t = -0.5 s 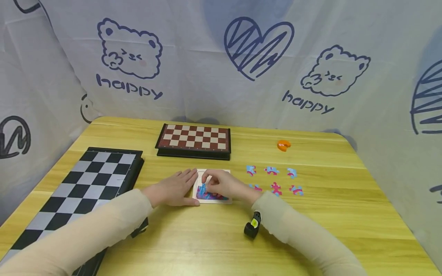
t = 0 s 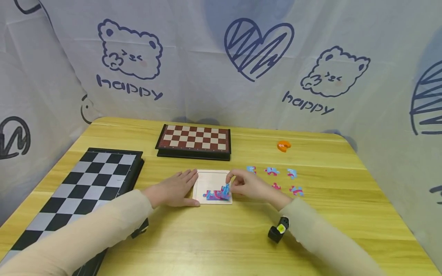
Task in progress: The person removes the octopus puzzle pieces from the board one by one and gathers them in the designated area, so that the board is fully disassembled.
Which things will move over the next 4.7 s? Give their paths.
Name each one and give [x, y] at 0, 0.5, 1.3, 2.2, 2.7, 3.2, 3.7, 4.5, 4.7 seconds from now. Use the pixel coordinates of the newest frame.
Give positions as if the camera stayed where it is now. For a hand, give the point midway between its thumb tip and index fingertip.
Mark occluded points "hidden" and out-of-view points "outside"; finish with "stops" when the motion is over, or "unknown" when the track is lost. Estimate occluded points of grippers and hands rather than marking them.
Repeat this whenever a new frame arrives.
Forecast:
blue and purple corner puzzle piece: [225, 192] [251, 208] [258, 218] stops
purple, blue and pink edge puzzle piece: [212, 195] [212, 195] [212, 195] [212, 195] [212, 195] [211, 196] [212, 195] [216, 191] [227, 191]
right hand: [227, 184] [250, 200] [255, 208] [231, 194] [214, 192] [213, 191] [214, 191] [219, 186] [231, 186]

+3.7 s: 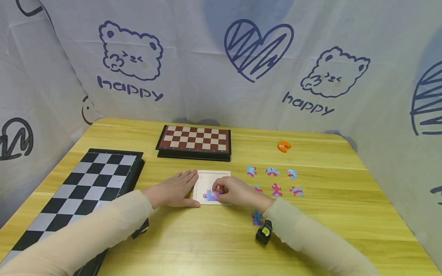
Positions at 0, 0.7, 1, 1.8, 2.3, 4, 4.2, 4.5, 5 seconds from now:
purple, blue and pink edge puzzle piece: [212, 195] [216, 192] [227, 192] [279, 212] [283, 219] stops
right hand: [214, 192] [220, 187] [231, 187] [277, 205] [281, 211] [227, 191] [224, 190] stops

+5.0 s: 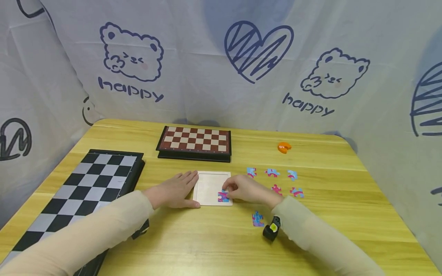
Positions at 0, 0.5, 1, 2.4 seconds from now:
pink and purple corner puzzle piece: [224, 197] [223, 196] [224, 196] [295, 206]
right hand: [222, 190] [223, 189] [223, 187] [290, 195]

